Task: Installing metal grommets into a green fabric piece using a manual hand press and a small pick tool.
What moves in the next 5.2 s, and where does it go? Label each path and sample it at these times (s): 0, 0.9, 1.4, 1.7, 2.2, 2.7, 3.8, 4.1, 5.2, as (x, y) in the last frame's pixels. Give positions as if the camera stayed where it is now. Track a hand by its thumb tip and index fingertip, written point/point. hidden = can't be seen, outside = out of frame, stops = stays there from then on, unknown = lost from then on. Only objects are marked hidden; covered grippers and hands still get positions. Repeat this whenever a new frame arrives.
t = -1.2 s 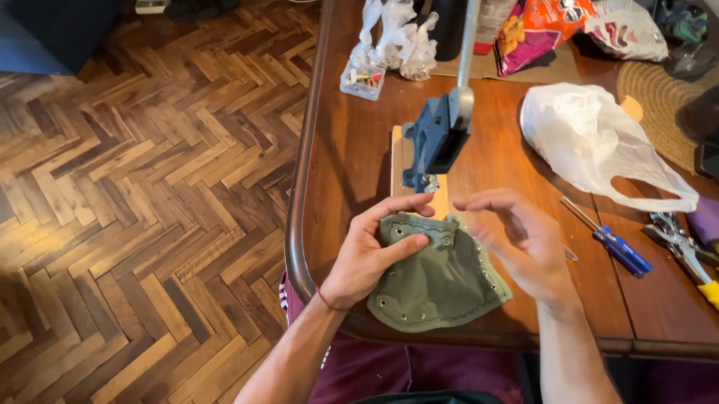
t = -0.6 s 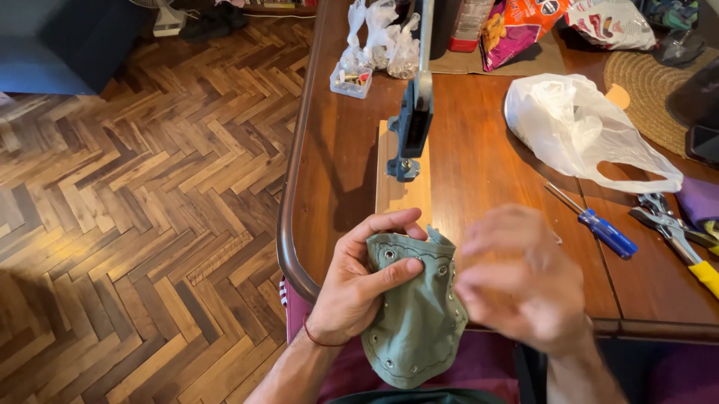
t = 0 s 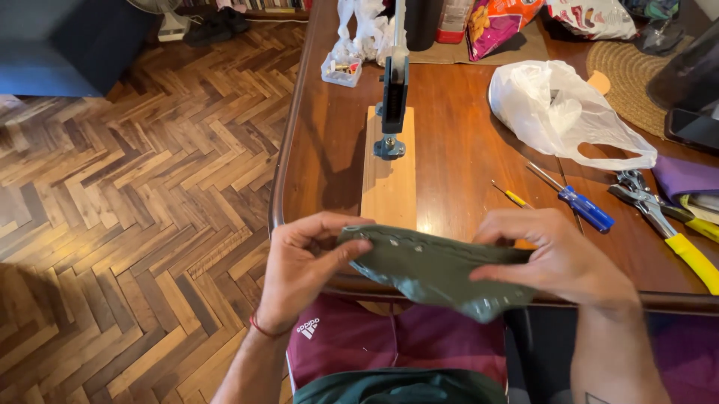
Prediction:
green fabric pouch with grommets: (438, 269) (406, 234) (451, 270) (452, 279) (466, 268) (435, 265) (415, 289) (410, 290) (407, 289)
small yellow pick tool: (516, 199) (516, 199) (516, 199) (516, 199) (516, 199) (516, 199) (449, 254) (440, 243) (511, 307)
left hand: (369, 246)/(368, 221) (361, 313)/(370, 305) (435, 363)/(416, 362) (405, 323)/(386, 319) (439, 266)/(424, 225) (402, 268)/(396, 258) (387, 294)/(394, 258) (393, 285)/(379, 249) (344, 284)/(372, 272)
right hand: (470, 280)/(478, 262) (464, 284)/(466, 294) (482, 347)/(481, 315) (486, 355)/(487, 322) (498, 342)/(494, 318) (516, 214)/(531, 199) (413, 290)/(416, 250) (409, 281)/(446, 263) (465, 292)/(501, 308)

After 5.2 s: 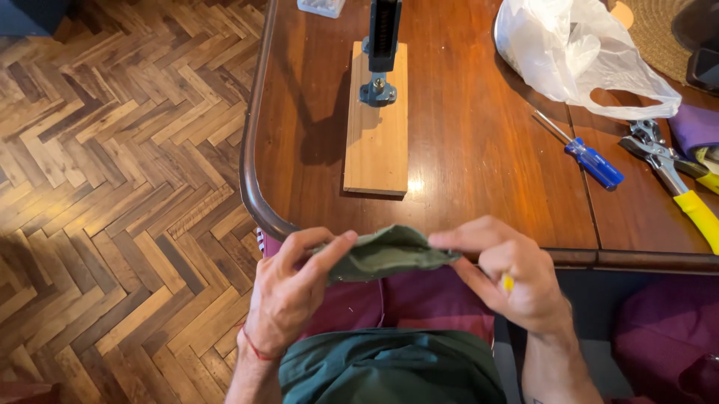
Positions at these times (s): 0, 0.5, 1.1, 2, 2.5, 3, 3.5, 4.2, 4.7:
green fabric pouch with grommets: (388, 254) (407, 270) (379, 304) (381, 369) (445, 282) (470, 256) (486, 253) (345, 196) (379, 153)
small yellow pick tool: (508, 282) (486, 251) (476, 156) stops
left hand: (318, 248)/(348, 236) (366, 277)/(366, 265) (425, 284)/(393, 283) outside/(493, 355) (465, 250)/(490, 269) (422, 288)/(416, 269) (409, 297)/(410, 262) (267, 145)/(275, 153) (315, 182)/(312, 179)
right hand: (452, 257)/(491, 274) (451, 270)/(486, 256) (488, 160)/(497, 147) (446, 253)/(454, 265) (459, 237)/(454, 245) (453, 232)/(441, 236) (449, 235)/(422, 236) (492, 202)/(452, 174) (482, 203)/(477, 154)

